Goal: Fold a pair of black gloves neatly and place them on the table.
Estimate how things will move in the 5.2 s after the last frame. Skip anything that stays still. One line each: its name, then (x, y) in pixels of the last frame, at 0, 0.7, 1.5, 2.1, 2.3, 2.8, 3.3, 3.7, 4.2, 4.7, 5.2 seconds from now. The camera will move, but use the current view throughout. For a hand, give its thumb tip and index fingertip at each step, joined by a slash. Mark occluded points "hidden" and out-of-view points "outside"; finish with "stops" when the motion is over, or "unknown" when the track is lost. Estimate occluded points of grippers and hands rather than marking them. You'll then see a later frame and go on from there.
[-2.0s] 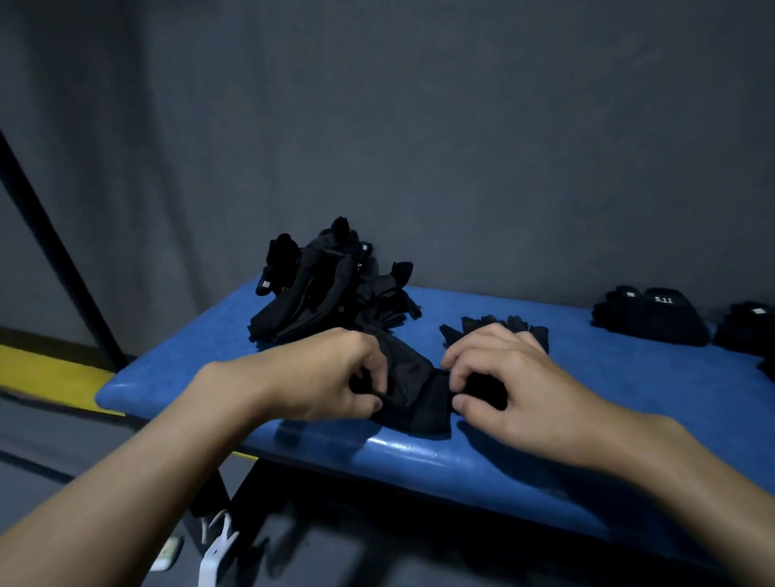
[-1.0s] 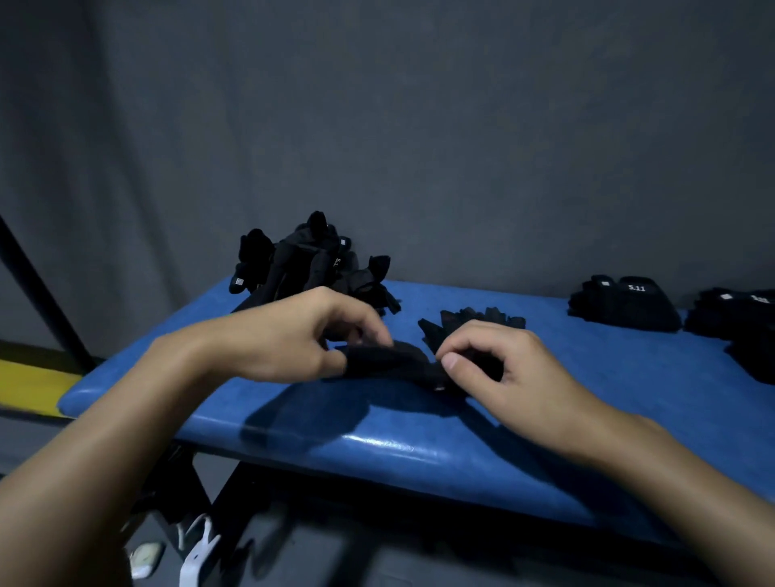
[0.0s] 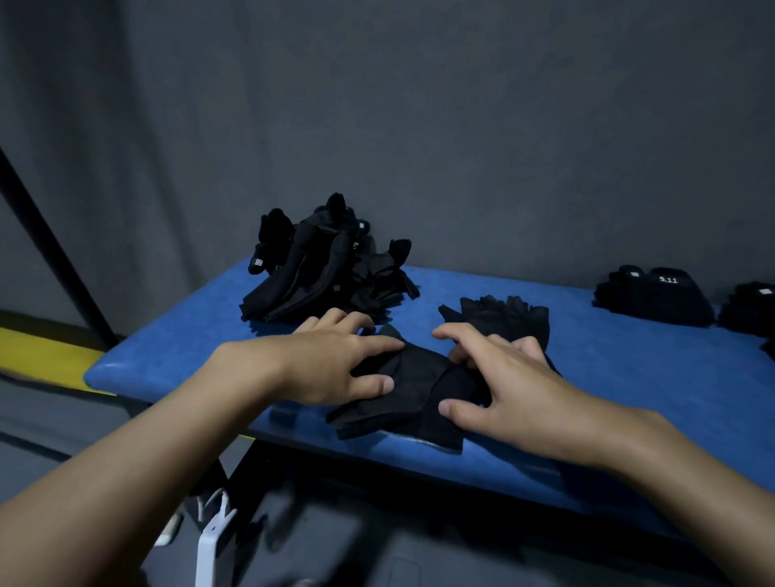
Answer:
black fingerless glove: (409, 392) (404, 371) (611, 314) (666, 361) (681, 370) (670, 367) (654, 354) (622, 358) stops
black fingerless glove: hidden hidden hidden hidden hidden hidden hidden hidden (320, 264) (325, 271) (359, 263)
left hand: (395, 379)/(407, 335) (388, 353)/(409, 298) (535, 279)/(535, 232) (606, 294)/(613, 292) (653, 349)/(638, 336) (643, 399)/(625, 339) (608, 351)/(591, 300) (375, 266)/(382, 256) (290, 290)/(298, 278) (290, 278)/(298, 264) (319, 265)/(326, 226)
right hand: (433, 398)/(425, 325) (430, 363)/(410, 329) (629, 333)/(616, 280) (658, 364)/(649, 340) (658, 358)/(650, 337) (648, 393)/(655, 331) (624, 358)/(629, 301) (447, 316)/(436, 284) (340, 318)/(322, 284) (351, 277)/(343, 248) (374, 253)/(368, 233)

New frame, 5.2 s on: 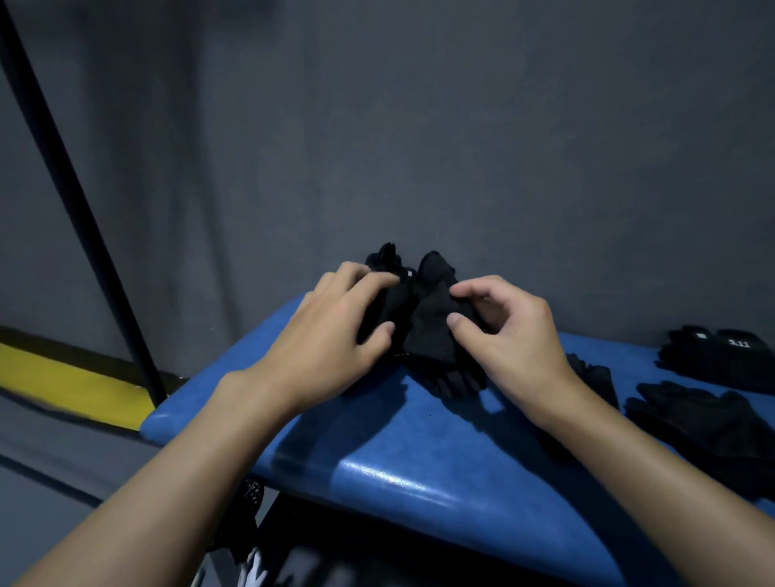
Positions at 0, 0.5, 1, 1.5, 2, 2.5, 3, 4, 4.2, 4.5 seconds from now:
black fingerless glove: (436, 324) (493, 320) (595, 335) (616, 358) (601, 411) (608, 402) (617, 370) (582, 399) (585, 398) (592, 400)
left hand: (393, 324)/(397, 283) (465, 290)/(469, 267) (578, 292)/(591, 287) (613, 362)/(619, 344) (578, 401)/(571, 372) (558, 377)/(576, 373) (532, 360)/(578, 345) (570, 394)/(552, 366) (575, 407)/(554, 362) (580, 409)/(563, 367)
right hand: (449, 313)/(446, 295) (531, 304)/(530, 268) (630, 325)/(620, 328) (669, 369)/(615, 338) (614, 404)/(609, 378) (625, 405)/(616, 358) (647, 384)/(642, 318) (597, 398)/(594, 368) (601, 396)/(601, 380) (612, 405)/(612, 393)

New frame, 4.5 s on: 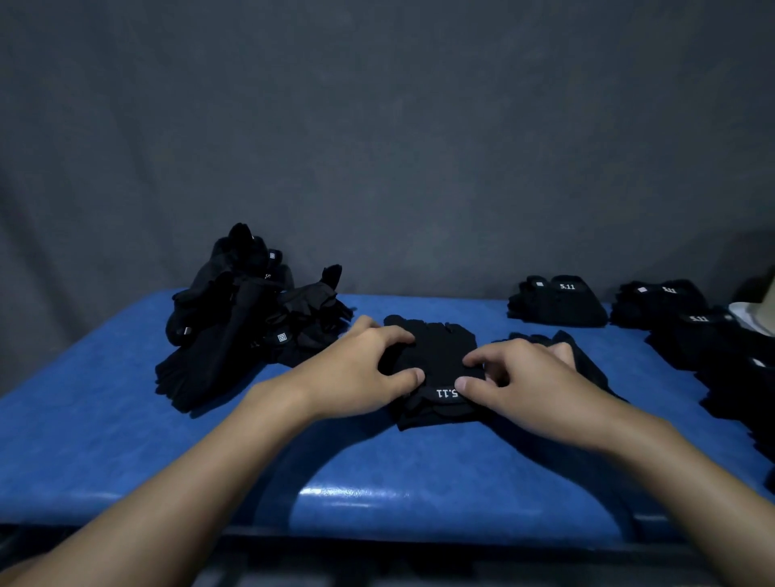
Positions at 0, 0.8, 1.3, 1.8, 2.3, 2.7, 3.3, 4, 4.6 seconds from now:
black fingerless glove: (436, 361) (440, 360) (442, 359) (441, 364) (419, 366) (418, 366) (432, 364) stops
left hand: (426, 372)/(416, 332) (421, 360)/(416, 332) (419, 363)/(408, 325) (412, 362)/(411, 326) (380, 355)/(391, 337) (365, 341)/(385, 338) (361, 344)/(385, 343) (405, 368)/(405, 340) (414, 378)/(420, 347)
right hand: (451, 363)/(457, 350) (474, 328)/(456, 330) (483, 322)/(466, 321) (488, 331)/(467, 338) (428, 379)/(422, 343) (434, 373)/(425, 350) (460, 343)/(451, 353) (451, 344)/(447, 328) (454, 407)/(435, 372)

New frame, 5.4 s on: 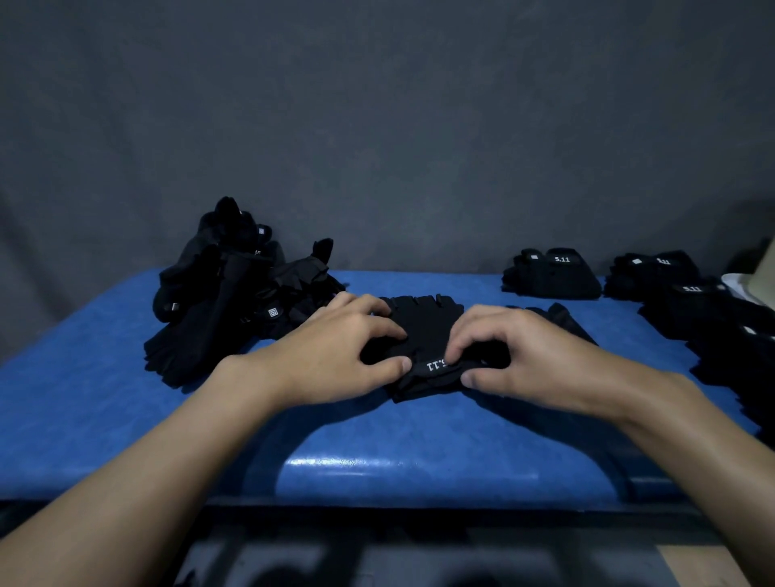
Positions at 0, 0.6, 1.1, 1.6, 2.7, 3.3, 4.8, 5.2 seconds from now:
black fingerless glove: (564, 324) (564, 324) (564, 324) (564, 324) (564, 324) (564, 324) (564, 324) (537, 347)
black fingerless glove: (430, 385) (433, 380) (439, 371) (439, 358) (420, 356) (419, 360) (418, 359) (435, 346)
left hand: (411, 361)/(410, 331) (421, 404)/(424, 349) (414, 380)/(425, 350) (411, 340)/(410, 337) (404, 337)/(398, 301) (409, 352)/(405, 325) (405, 365)/(388, 331) (413, 347)/(394, 318)
right hand: (455, 383)/(444, 365) (460, 372)/(440, 361) (461, 364)/(450, 366) (453, 364)/(439, 346) (426, 330)/(428, 300) (422, 358)/(414, 323) (428, 364)/(418, 311) (517, 368)/(518, 313)

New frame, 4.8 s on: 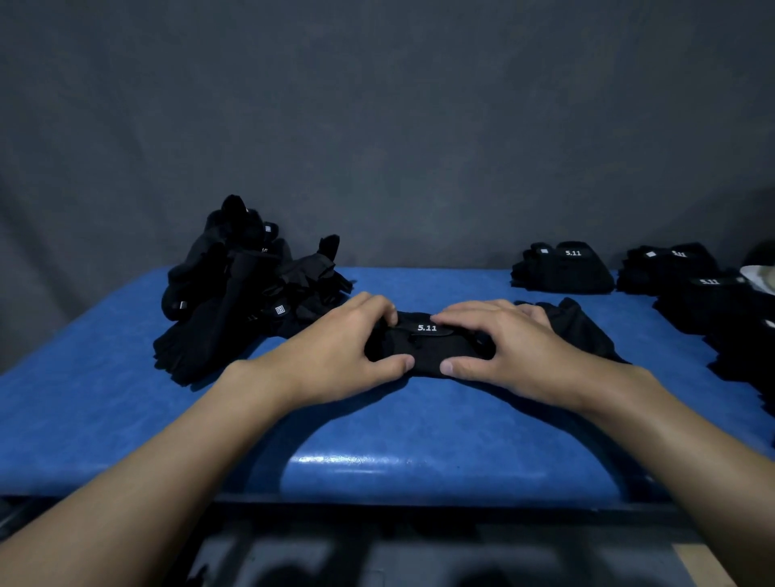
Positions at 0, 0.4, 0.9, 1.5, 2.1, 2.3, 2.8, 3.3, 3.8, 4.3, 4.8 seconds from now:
black fingerless glove: (579, 330) (548, 342) (556, 384) (520, 402) (517, 403) (517, 403) (517, 403) (517, 403) (517, 403) (546, 410) (454, 376)
black fingerless glove: (426, 356) (440, 342) (472, 314) (488, 315) (529, 320) (561, 322) (588, 321) (591, 319) stops
black fingerless glove: (425, 336) (435, 324) (467, 301) (486, 305) (528, 309) (561, 311) (587, 309) (592, 308) stops
left hand: (413, 362)/(396, 328) (421, 343)/(401, 315) (458, 317)/(436, 293) (479, 317)/(459, 295) (511, 307)/(513, 292) (546, 312)/(544, 293) (578, 315)/(572, 293) (588, 319)/(578, 291) (588, 311)/(582, 284) (563, 381)/(539, 358) (440, 382)/(442, 345)
right hand: (436, 361)/(426, 308) (528, 364)/(528, 308) (542, 433)/(522, 359) (540, 366)/(524, 313) (559, 331)/(550, 308) (591, 330)/(582, 305) (610, 310)/(612, 276) (608, 310)/(613, 277) (616, 312)/(622, 271) (577, 408)/(549, 357) (474, 376)/(469, 352)

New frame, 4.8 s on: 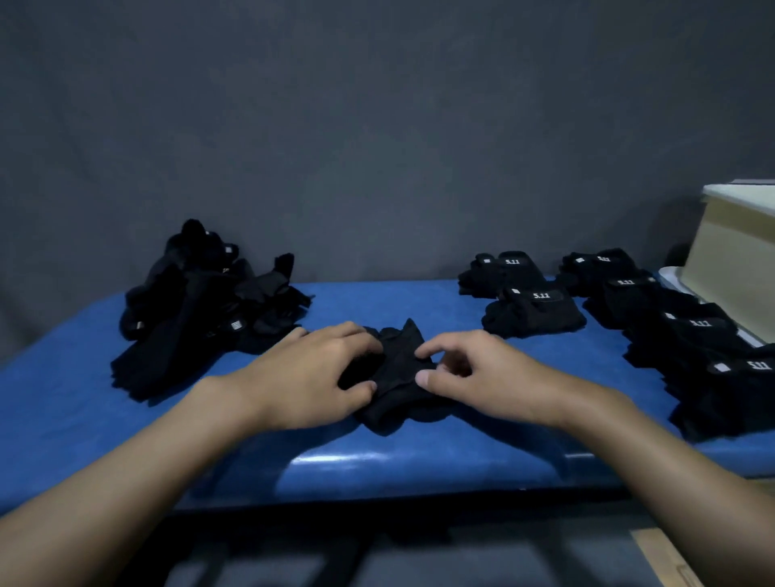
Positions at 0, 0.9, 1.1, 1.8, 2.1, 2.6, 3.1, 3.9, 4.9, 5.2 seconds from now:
black fingerless glove: (397, 378) (361, 380) (368, 343) stops
black fingerless glove: (172, 341) (172, 341) (165, 331) (203, 319) (235, 354) (241, 389) (252, 384) (280, 353) (414, 297) (435, 288)
left hand: (381, 383)/(386, 350) (304, 345)/(309, 326) (212, 327)/(218, 310) (158, 345)/(191, 312) (197, 368)/(221, 343) (185, 360)/(214, 339) (205, 358)/(207, 334) (217, 365)/(204, 357) (354, 280)/(351, 282) (374, 283)/(375, 278)
right hand: (412, 376)/(410, 354) (360, 363)/(352, 328) (314, 362)/(308, 337) (249, 341)/(251, 262) (233, 348)/(215, 325) (254, 352)/(231, 341) (271, 350)/(274, 343) (290, 315)/(275, 284) (440, 307)/(438, 252) (468, 291)/(456, 277)

